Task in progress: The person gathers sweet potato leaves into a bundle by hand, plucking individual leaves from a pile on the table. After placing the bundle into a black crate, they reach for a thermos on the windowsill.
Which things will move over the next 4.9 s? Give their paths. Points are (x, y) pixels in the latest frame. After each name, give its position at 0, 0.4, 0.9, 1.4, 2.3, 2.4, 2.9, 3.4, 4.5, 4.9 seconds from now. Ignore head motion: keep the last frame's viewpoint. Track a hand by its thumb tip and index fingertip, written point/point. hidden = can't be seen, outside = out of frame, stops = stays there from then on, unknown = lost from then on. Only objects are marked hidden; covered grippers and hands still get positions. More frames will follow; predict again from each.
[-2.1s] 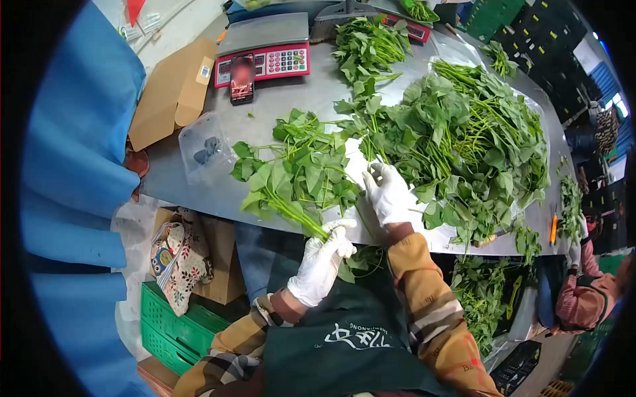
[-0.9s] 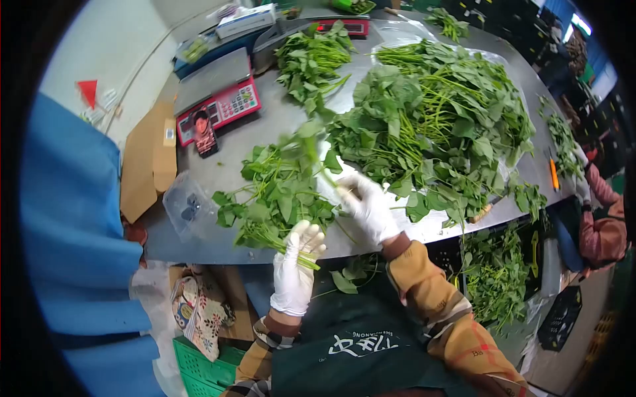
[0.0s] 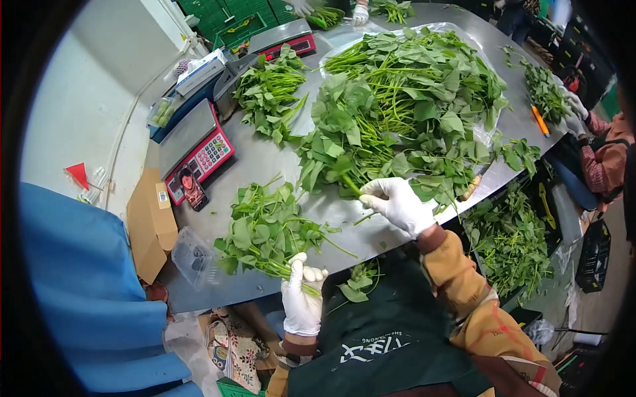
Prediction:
bundle of sweet potato leaves: (263, 256) (264, 264) (261, 261) (266, 258) (280, 254) (278, 253) (275, 256) (256, 250) (271, 252) (276, 251)
sweet potato sprig: (340, 171) (296, 188) hidden hidden hidden hidden hidden hidden hidden hidden
left hand: (295, 262)/(302, 255) (293, 268)/(300, 261) (283, 268)/(290, 263) (293, 268)/(298, 260) (314, 266)/(314, 253) (313, 266)/(312, 253) (305, 262)/(308, 254) (286, 257)/(281, 249) (290, 258)/(293, 249) (293, 262)/(293, 250)
right hand: (362, 200)/(361, 196) (345, 223)/(344, 219) (372, 181)/(371, 177) (375, 203)/(377, 202) (333, 264)/(328, 270) (337, 252)/(329, 256) (331, 264)/(329, 264) (373, 184)/(372, 177) (341, 237)/(336, 215) (381, 174)/(382, 167)

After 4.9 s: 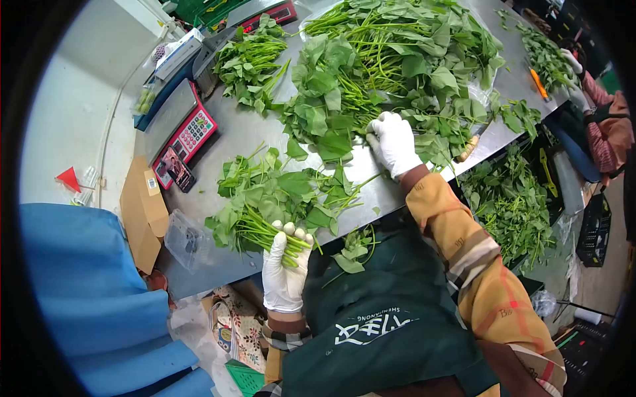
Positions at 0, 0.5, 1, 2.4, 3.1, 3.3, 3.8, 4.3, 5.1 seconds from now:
bundle of sweet potato leaves: (258, 224) (253, 229) (256, 232) (250, 231) (252, 232) (249, 236) (238, 234) (241, 230) (238, 236)
sweet potato sprig: hidden hidden hidden (327, 74) (276, 85) (274, 107) (232, 197) hidden hidden
left hand: (277, 235)/(277, 222) (273, 236)/(276, 227) (288, 232)/(283, 222) (274, 248)/(266, 223) (274, 246)/(272, 235) (272, 246)/(269, 238) (272, 233)/(268, 222) (267, 241)/(265, 234) (263, 242)/(258, 230)
right hand: (369, 135)/(370, 127) (332, 195)/(330, 186) (314, 238)/(311, 225) (345, 92)/(347, 88) (330, 120)/(328, 128) (327, 131)/(323, 138) (305, 237)/(291, 225) (353, 113)/(355, 97) (357, 117)/(349, 120)

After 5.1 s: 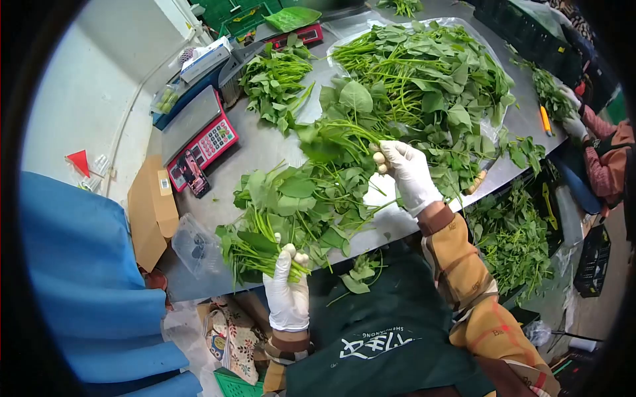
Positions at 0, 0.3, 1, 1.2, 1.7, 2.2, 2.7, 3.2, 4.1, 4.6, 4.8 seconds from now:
bundle of sweet potato leaves: (258, 246) (265, 244) (255, 245) (259, 248) (256, 251) (272, 245) stops
left hand: (283, 255)/(278, 243) (294, 254)/(287, 242) (282, 257)/(275, 247) (296, 255)/(288, 242) (286, 258)/(285, 248) (299, 259)/(303, 248) (296, 266)/(296, 252) (295, 256)/(296, 245) (304, 253)/(305, 243) stops
right hand: (381, 147)/(373, 149) (315, 262)/(318, 259) (335, 160)/(335, 161) (310, 209)/(311, 203) (326, 186)/(326, 176) (362, 147)/(369, 145) (365, 147)/(368, 146) (363, 163)/(358, 162) (317, 258)/(309, 250) (331, 195)/(333, 163) (310, 224)/(299, 205)

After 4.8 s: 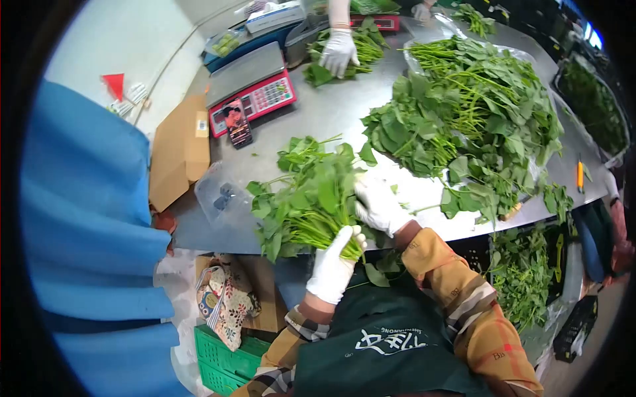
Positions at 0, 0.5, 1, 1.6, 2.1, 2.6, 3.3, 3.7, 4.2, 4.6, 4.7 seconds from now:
bundle of sweet potato leaves: (314, 216) (312, 213) (313, 214) (312, 214) (311, 215) (311, 215) (304, 216) (304, 219) (287, 218) (302, 212) (299, 212)
sweet potato sprig: hidden hidden hidden hidden (417, 120) (387, 142) (387, 128) (353, 160) hidden hidden hidden
left hand: (345, 231)/(349, 226) (342, 228)/(347, 224) (341, 228)/(348, 227) (343, 226)/(349, 218) (338, 229)/(343, 226) (339, 230)/(344, 226) (334, 228)/(339, 218) (345, 229)/(340, 210) (324, 227)/(319, 216) (331, 227)/(326, 216) (330, 228)/(325, 217)
right hand: (356, 205)/(350, 183) (392, 195)/(384, 174) (434, 139)/(437, 138) (377, 202)/(378, 193) (434, 141)/(436, 138) (402, 171)/(405, 170) (396, 186)/(393, 184) (370, 216)/(371, 205) (402, 182)/(408, 157) (363, 220)/(349, 202) (376, 197)/(365, 183)

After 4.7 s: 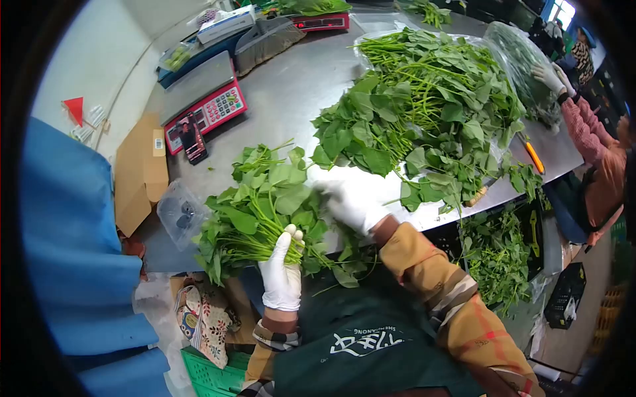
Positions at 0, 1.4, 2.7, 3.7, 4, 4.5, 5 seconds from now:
bundle of sweet potato leaves: (254, 224) (268, 216) (260, 217) (225, 224) (232, 225) (240, 219) (264, 222)
left hand: (287, 236)/(281, 226) (300, 228)/(296, 219) (294, 230)/(281, 214) (260, 229)/(252, 220) (262, 230)/(258, 223) (267, 229)/(266, 221) (298, 233)/(283, 215)
right hand: (331, 199)/(318, 187) (372, 175)/(378, 171) (313, 240)/(311, 233) (349, 190)/(351, 183) (363, 170)/(363, 170) (355, 193)/(353, 186) (312, 234)/(312, 221)

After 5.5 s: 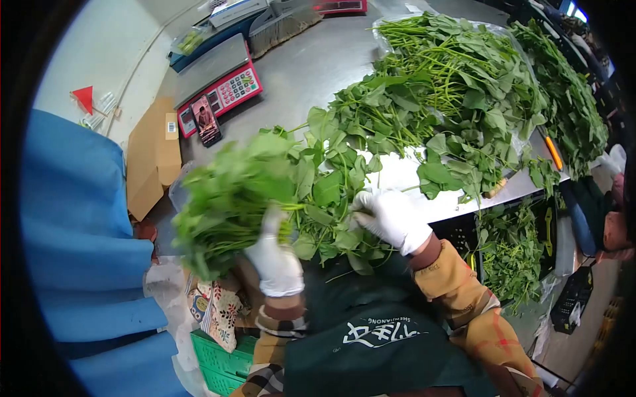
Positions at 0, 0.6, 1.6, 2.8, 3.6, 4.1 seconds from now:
bundle of sweet potato leaves: (235, 208) (263, 203) (263, 206) (270, 192) (194, 203) (264, 192)
left hand: (279, 212)/(265, 203) (280, 213)/(286, 203) (287, 217)/(290, 208) (300, 216)/(297, 203) (238, 217)/(239, 194) (290, 214)/(296, 207)
right hand: (356, 218)/(359, 209) (394, 141)/(394, 139) (382, 134)/(380, 134) (317, 226)/(316, 210) (393, 149)/(405, 126) (404, 143)/(405, 134)

